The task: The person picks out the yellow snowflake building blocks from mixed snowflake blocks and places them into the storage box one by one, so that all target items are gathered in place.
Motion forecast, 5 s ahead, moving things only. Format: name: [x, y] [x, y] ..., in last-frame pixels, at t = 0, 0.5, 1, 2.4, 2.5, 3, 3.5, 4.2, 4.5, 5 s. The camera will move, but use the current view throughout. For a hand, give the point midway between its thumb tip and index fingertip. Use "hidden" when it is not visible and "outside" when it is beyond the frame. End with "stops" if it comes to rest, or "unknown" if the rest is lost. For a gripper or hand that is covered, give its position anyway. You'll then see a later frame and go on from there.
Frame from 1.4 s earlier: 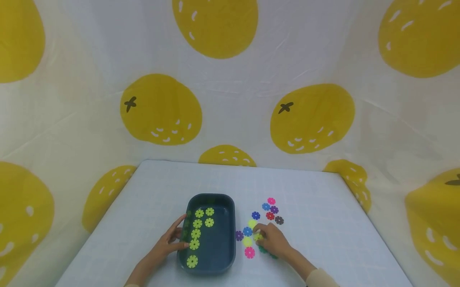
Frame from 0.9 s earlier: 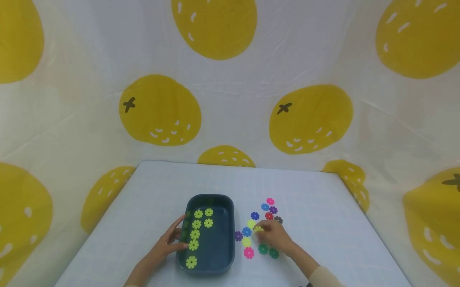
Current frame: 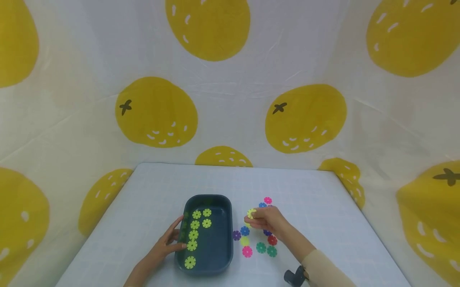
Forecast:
yellow snowflake block: [252, 213] [243, 208] [228, 204] [205, 199] [206, 200] [204, 226] [204, 233] stops
right hand: [250, 214] [241, 206] [226, 201] [202, 199] [203, 200] [202, 227] [208, 235] [214, 217] [236, 210] [251, 217]

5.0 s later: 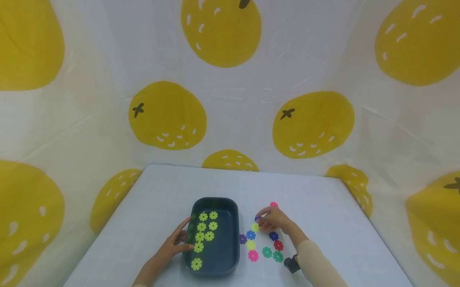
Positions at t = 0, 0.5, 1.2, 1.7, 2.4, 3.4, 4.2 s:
yellow snowflake block: [255, 227] [255, 227] [256, 228] [258, 229] [259, 227] [262, 219] [240, 207]
right hand: [257, 221] [257, 226] [255, 230] [257, 231] [259, 228] [262, 219] [239, 207]

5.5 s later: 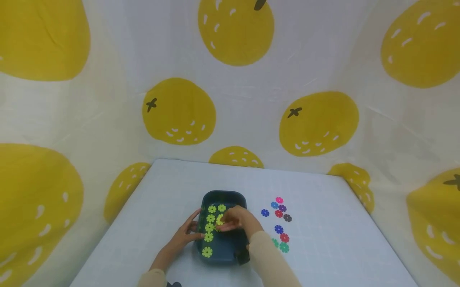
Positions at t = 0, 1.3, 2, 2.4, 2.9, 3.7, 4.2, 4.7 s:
yellow snowflake block: [221, 221] [219, 237] stops
yellow snowflake block: [258, 236] [258, 236] [258, 236] [258, 236] [257, 235] [259, 232] [265, 228] [268, 221]
right hand: [220, 222] [227, 226] [264, 229] [260, 238] [258, 239] [257, 236] [265, 229] [267, 220]

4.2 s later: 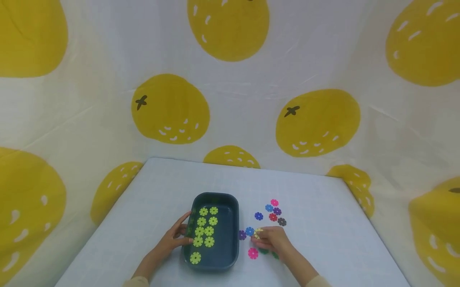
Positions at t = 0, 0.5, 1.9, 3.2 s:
yellow snowflake block: [258, 233] [261, 226] [221, 221] [209, 253]
right hand: [258, 234] [259, 225] [218, 221] [209, 255]

